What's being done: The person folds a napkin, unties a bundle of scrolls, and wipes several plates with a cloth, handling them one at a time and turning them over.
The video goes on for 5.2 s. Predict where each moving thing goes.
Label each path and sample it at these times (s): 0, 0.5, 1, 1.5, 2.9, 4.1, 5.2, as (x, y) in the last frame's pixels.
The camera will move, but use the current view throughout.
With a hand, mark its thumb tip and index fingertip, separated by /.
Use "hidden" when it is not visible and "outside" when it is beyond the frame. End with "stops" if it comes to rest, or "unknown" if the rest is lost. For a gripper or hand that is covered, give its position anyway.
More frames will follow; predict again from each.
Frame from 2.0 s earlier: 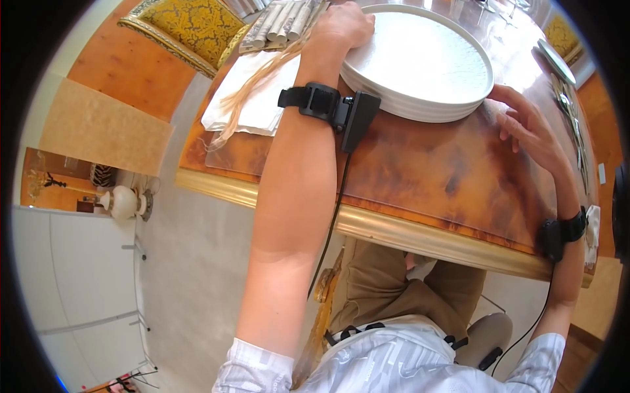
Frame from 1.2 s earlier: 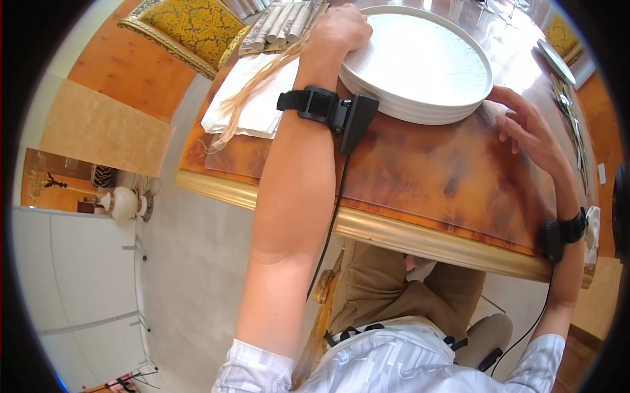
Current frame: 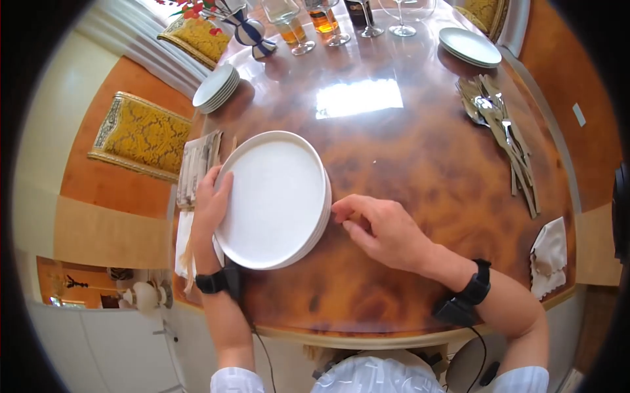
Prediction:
stack of large white plates: (273, 199) (276, 200) (272, 203) (272, 204) (262, 203) (258, 206) (263, 204)
left hand: (230, 173)/(229, 169) (233, 176)/(234, 173) (192, 168)/(197, 168) (228, 169)/(231, 167) (227, 178)/(231, 175) (212, 171)/(214, 166) (207, 168)/(207, 161)
right hand: (351, 222)/(341, 209) (351, 216)/(347, 201) (348, 227)/(339, 182) (344, 220)/(342, 180) (315, 235)/(314, 158) (315, 232)/(305, 169) (381, 295)/(374, 257)

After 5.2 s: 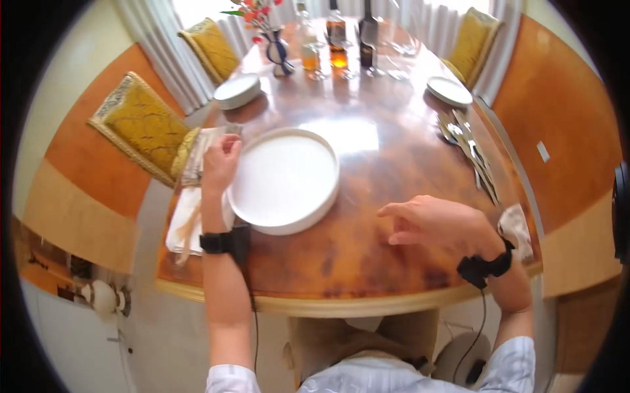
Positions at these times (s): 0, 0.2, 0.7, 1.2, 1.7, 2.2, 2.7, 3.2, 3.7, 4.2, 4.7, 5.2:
stack of large white plates: (285, 180) (285, 180) (283, 178) (285, 166) stops
left hand: (237, 142)/(235, 138) (235, 151)/(231, 150) (245, 158)/(243, 164) (242, 158)/(239, 162) (225, 150)/(223, 156) (247, 125)/(247, 132) (274, 138)/(271, 139) (275, 137)/(272, 138) (312, 160)/(299, 135) (321, 173)/(307, 148) unknown
right hand: (395, 240)/(385, 214) (348, 203)/(342, 194) (351, 213)/(338, 182) (352, 191)/(342, 172) (373, 167)/(365, 166) (380, 162)/(378, 159) (378, 174)/(375, 168) stops

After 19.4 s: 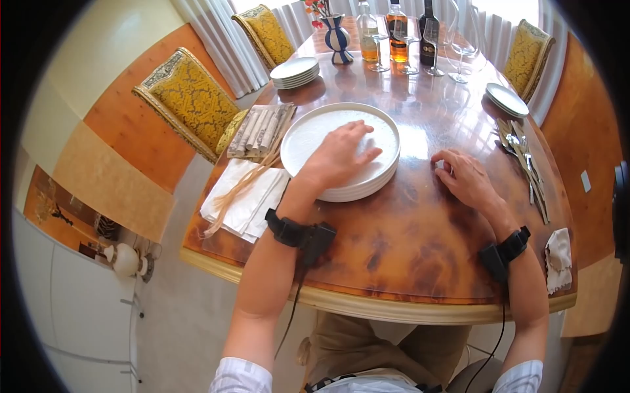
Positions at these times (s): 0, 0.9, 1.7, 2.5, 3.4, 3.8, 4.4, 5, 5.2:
stack of large white plates: (341, 150) (354, 149) (398, 143) (388, 168) (364, 164) (352, 150) (343, 144) (357, 129) (357, 129)
left hand: (374, 149)/(364, 128) (309, 131)/(307, 129) (364, 122)/(363, 122) (350, 147)/(343, 156) (322, 138)/(319, 150) (309, 137)/(310, 138) (301, 136)/(299, 139) (318, 100)/(318, 101) (341, 107)/(342, 109)
right hand: (441, 171)/(439, 163) (411, 180)/(413, 171) (444, 153)/(442, 139) (433, 175)/(434, 167) (419, 180)/(415, 165) (404, 154)/(402, 148) (483, 131)/(470, 132) (476, 179)/(468, 181) (478, 182)/(471, 183)

